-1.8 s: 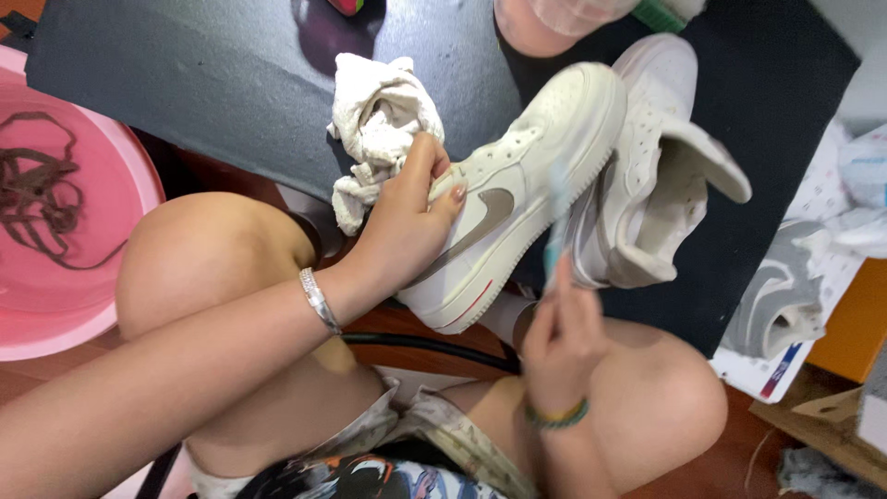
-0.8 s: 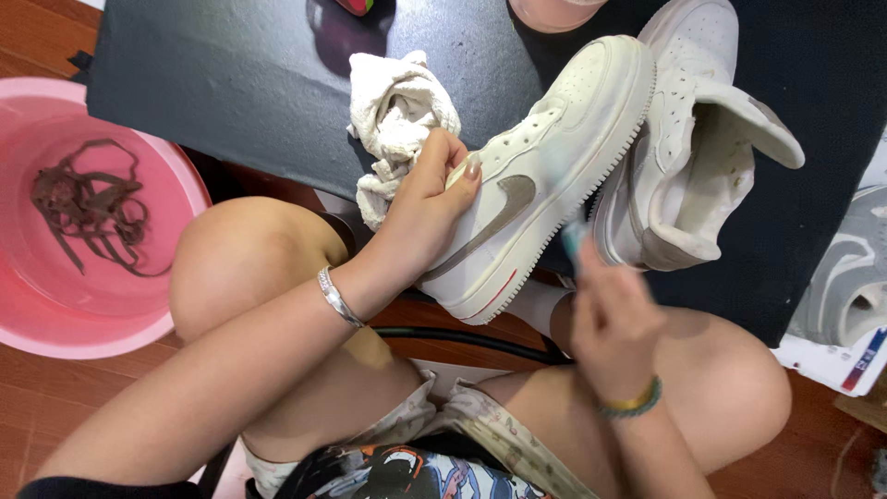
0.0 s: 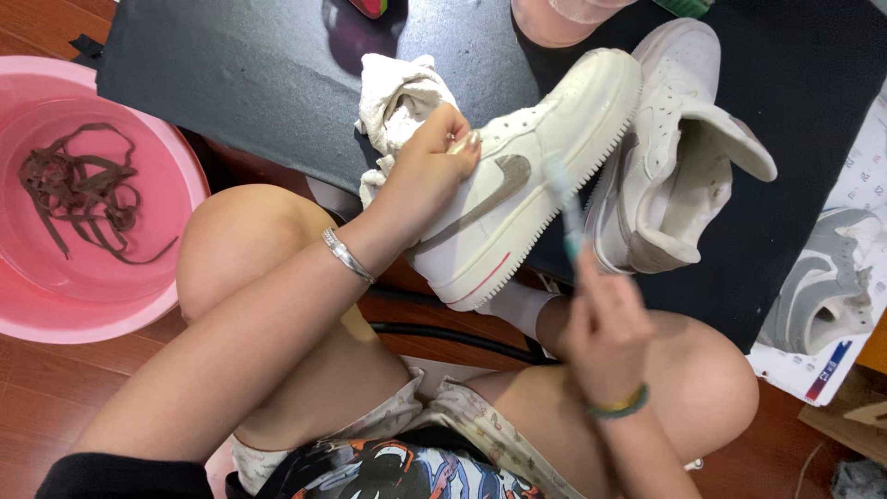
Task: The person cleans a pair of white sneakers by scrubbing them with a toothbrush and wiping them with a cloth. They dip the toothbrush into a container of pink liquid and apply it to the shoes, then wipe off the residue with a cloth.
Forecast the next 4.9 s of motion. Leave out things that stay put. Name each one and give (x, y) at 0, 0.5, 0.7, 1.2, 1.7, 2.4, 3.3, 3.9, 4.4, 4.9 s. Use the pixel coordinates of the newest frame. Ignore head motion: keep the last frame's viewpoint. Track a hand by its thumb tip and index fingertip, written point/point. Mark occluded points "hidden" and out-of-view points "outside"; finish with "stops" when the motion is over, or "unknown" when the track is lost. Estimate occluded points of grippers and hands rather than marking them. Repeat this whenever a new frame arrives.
white and teal toothbrush: (574, 243) (511, 283) (600, 207) (553, 234) (502, 291) (520, 304) (572, 222) (525, 270) (544, 239) (544, 239)
left hand: (475, 144)/(465, 149) (481, 147)/(474, 145) (482, 153)/(473, 153) (485, 152)/(475, 150) (487, 144)/(477, 148) (482, 148)/(471, 150) (478, 154)/(471, 156) (468, 134)/(507, 118) (439, 108)/(488, 107) (448, 171)/(469, 132)
right hand: (586, 312)/(583, 266) (539, 309)/(534, 264) (586, 256)/(583, 206) (561, 293)/(562, 245) (540, 316)/(533, 272) (549, 329)/(546, 284) (568, 285)/(560, 251) (558, 302)/(550, 254) (556, 283)/(548, 235) (556, 288)/(555, 245)

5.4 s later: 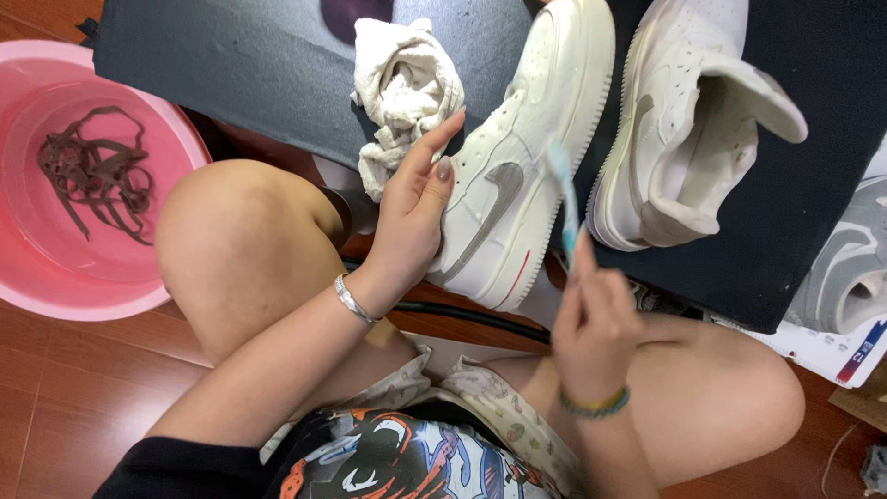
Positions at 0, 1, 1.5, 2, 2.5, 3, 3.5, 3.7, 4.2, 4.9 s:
white sneaker with red stripe: (527, 158) (521, 173) (521, 167) (527, 163) (506, 165) (496, 157) (499, 158) (503, 156) (492, 163) (508, 155)
white and teal toothbrush: (570, 238) (604, 205) (589, 205) (574, 219) (560, 237) (533, 253) (594, 219) (557, 258) (552, 249) (502, 284)
left hand: (454, 166)/(464, 118) (444, 153)/(456, 96) (447, 151)/(453, 90) (449, 147)/(455, 81) (436, 122)/(447, 57) (428, 117)/(440, 56) (433, 120)/(448, 57) (431, 122)/(446, 57) (426, 124)/(441, 63) (439, 131)/(453, 65)
right hand: (580, 287)/(583, 238) (607, 266)/(615, 223) (589, 269)/(599, 227) (581, 267)/(592, 217) (566, 282)/(572, 239) (574, 283)/(569, 230) (604, 279)/(603, 229) (583, 299)/(579, 255) (575, 294)/(572, 249) (560, 302)/(544, 263)

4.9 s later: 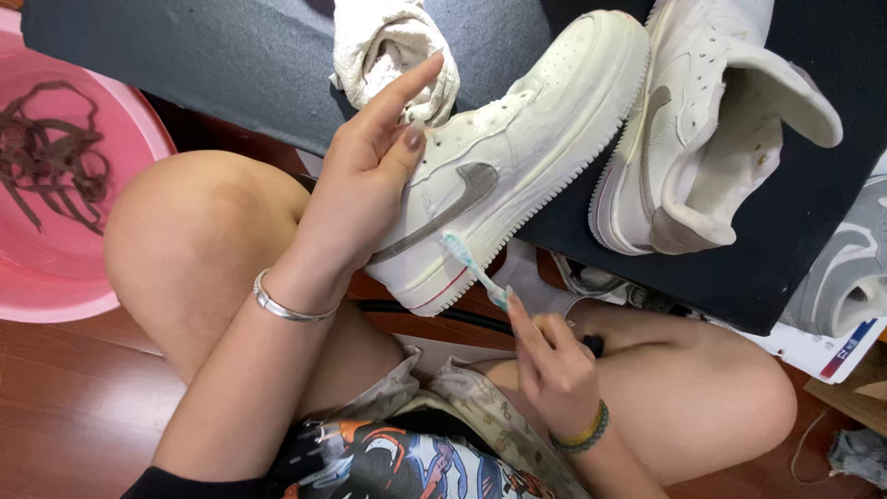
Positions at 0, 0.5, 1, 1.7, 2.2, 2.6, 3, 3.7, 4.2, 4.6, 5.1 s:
white sneaker with red stripe: (506, 164) (497, 163) (451, 127) (419, 144) (399, 178) (395, 171) (365, 151) (377, 130) (395, 127) (431, 125) (487, 112)
white and teal toothbrush: (496, 294) (527, 261) (548, 221) (472, 264) (529, 239) (447, 293) (493, 243) (496, 310) (472, 303) (526, 235) (562, 210)
left hand: (429, 136)/(444, 61) (434, 148)/(453, 79) (410, 134)/(445, 88) (376, 106)/(428, 74) (380, 112)/(423, 79) (378, 114)/(422, 76) (341, 95)/(413, 69) (345, 91)/(422, 78) (353, 91)/(429, 74) (353, 91)/(429, 77) (374, 94)/(439, 81)
right hand: (556, 312)/(541, 274) (549, 301)/(538, 264) (558, 291)/(555, 246) (523, 304)/(507, 262) (550, 296)/(531, 255) (516, 304)/(488, 273) (525, 293)/(509, 252) (546, 340)/(524, 307) (521, 328)/(503, 291) (542, 296)/(523, 248) (574, 263)/(570, 215)

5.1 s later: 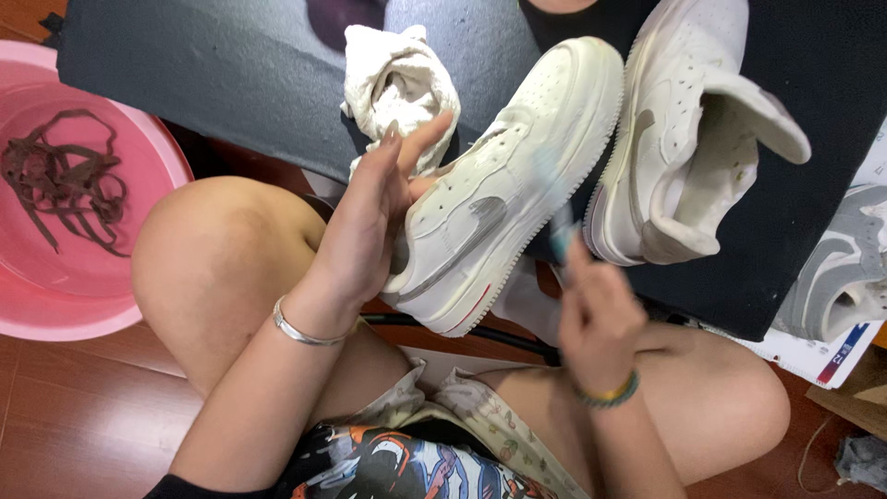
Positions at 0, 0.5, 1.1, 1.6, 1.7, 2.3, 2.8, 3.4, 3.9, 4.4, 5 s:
white sneaker with red stripe: (506, 187) (506, 184) (475, 206) (478, 216) (472, 218) (480, 246) (480, 246) (480, 246) (480, 246) (480, 246) (459, 207)
white sneaker with brown tongue label: (679, 132) (679, 132) (679, 132) (696, 110) (710, 117) stops
white and teal toothbrush: (563, 238) (586, 187) (586, 227) (649, 184) (633, 188) (612, 185) stops
stained white cloth: (398, 90) (398, 90) (398, 90) (398, 90) (398, 90) (414, 100) (314, 105) (599, 390) (620, 329) (531, 297) (677, 159)
left hand: (392, 136)/(448, 121) (390, 135)/(446, 120) (378, 123)/(427, 111) (382, 126)/(433, 125) (380, 121)/(429, 122) (395, 69)/(373, 38) (225, 129)/(209, 55) (617, 398)/(761, 234) (592, 368)/(717, 292) (569, 222)/(624, 148) (351, 224)/(393, 226)
right hand: (576, 286)/(571, 241) (595, 246)/(601, 200) (598, 262)/(582, 241) (660, 219)/(640, 210) (654, 215)/(635, 208) (619, 217)/(627, 190) (700, 250)/(731, 211) (664, 408)/(589, 313) (690, 324)/(693, 296) (581, 307)/(542, 273) (772, 212)/(749, 126)

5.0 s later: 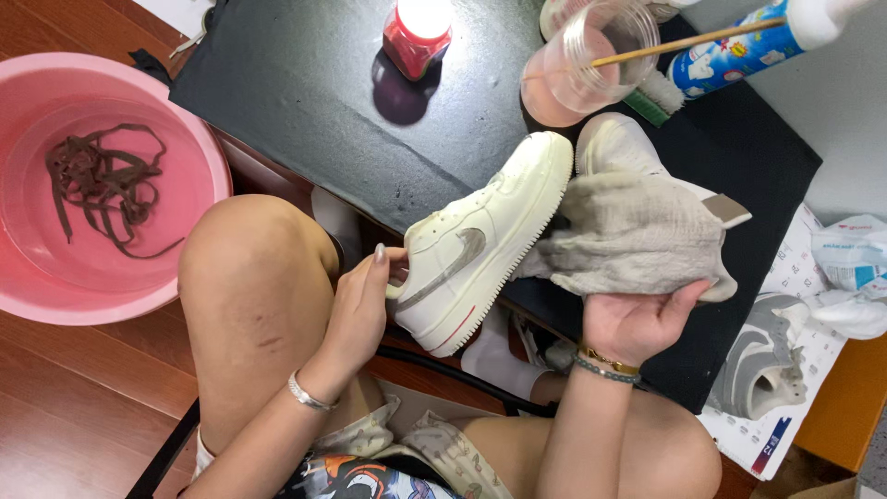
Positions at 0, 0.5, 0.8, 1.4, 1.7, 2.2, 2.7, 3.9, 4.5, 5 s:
white sneaker with red stripe: (481, 243) (458, 245) (452, 253) (441, 257) (445, 265) (483, 241) (467, 241) (486, 224) (472, 211) (481, 220)
stained white cloth: (638, 238) (553, 140) (547, 173) (508, 223) (509, 209) (719, 332) (546, 153) (500, 388) (536, 230) (524, 332)
left hand: (379, 250)/(408, 261) (370, 248)/(403, 277) (370, 240)/(417, 241) (380, 246)/(422, 257) (401, 254)/(422, 287) (414, 254)/(453, 250) (409, 246)/(459, 248) (383, 210)/(477, 208) (382, 204)/(473, 198) (377, 203)/(478, 197)
right hand: (703, 284)/(687, 222) (530, 182)/(520, 175) (509, 229)/(512, 219) (430, 343)/(453, 283) (481, 299)/(494, 271) (805, 371)/(791, 296) (510, 203)/(516, 188) (521, 430)/(515, 422) (524, 295)/(523, 251) (544, 413)/(527, 386)

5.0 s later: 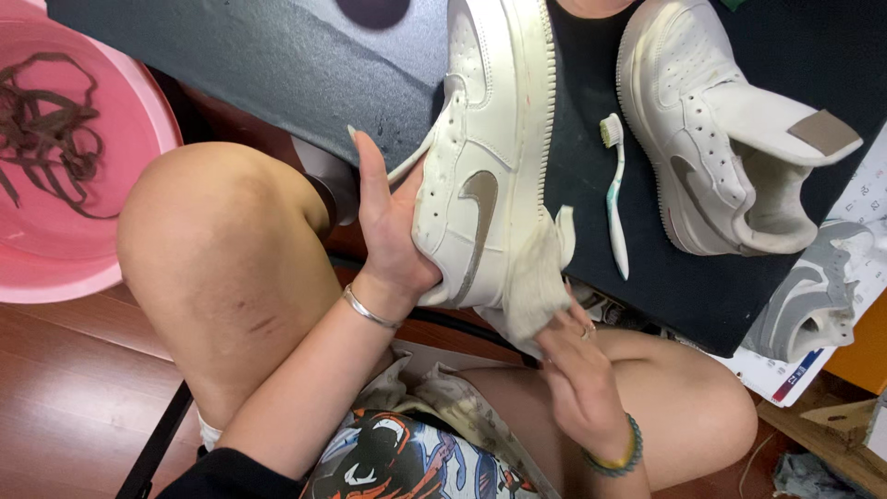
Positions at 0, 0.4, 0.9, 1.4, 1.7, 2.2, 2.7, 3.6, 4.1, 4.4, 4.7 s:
white sneaker with red stripe: (488, 159) (491, 158) (483, 144) (498, 139) (492, 153) (487, 156) (499, 154) (591, 177) (467, 118) (468, 108) (467, 117)
white and teal toothbrush: (613, 197) (613, 197) (613, 197) (613, 197) (613, 197) (613, 197) (613, 197) (613, 197) (613, 197) (626, 196) (654, 216)
stained white cloth: (538, 280) (601, 331) (469, 85) (473, 223) (481, 306) (603, 317) (477, 258) (681, 320) (692, 252) (677, 245) (677, 245)
left hand: (350, 135)/(482, 119) (357, 136)/(492, 122) (354, 145)/(496, 137) (337, 158)/(498, 141) (338, 154)/(494, 135) (357, 156)/(494, 145) (397, 196)/(522, 192) (510, 226)/(533, 235) outside/(507, 93) outside/(503, 104) outside/(486, 90)
right hand: (558, 365)/(540, 338) (687, 351)/(658, 302) (479, 189)/(463, 134) (482, 306)/(468, 266) (468, 374)/(450, 349) (683, 295)/(733, 222) (485, 313)/(460, 290) (717, 330)/(745, 277) (602, 255)/(635, 239) (601, 234)/(630, 234) (628, 265)/(646, 262)

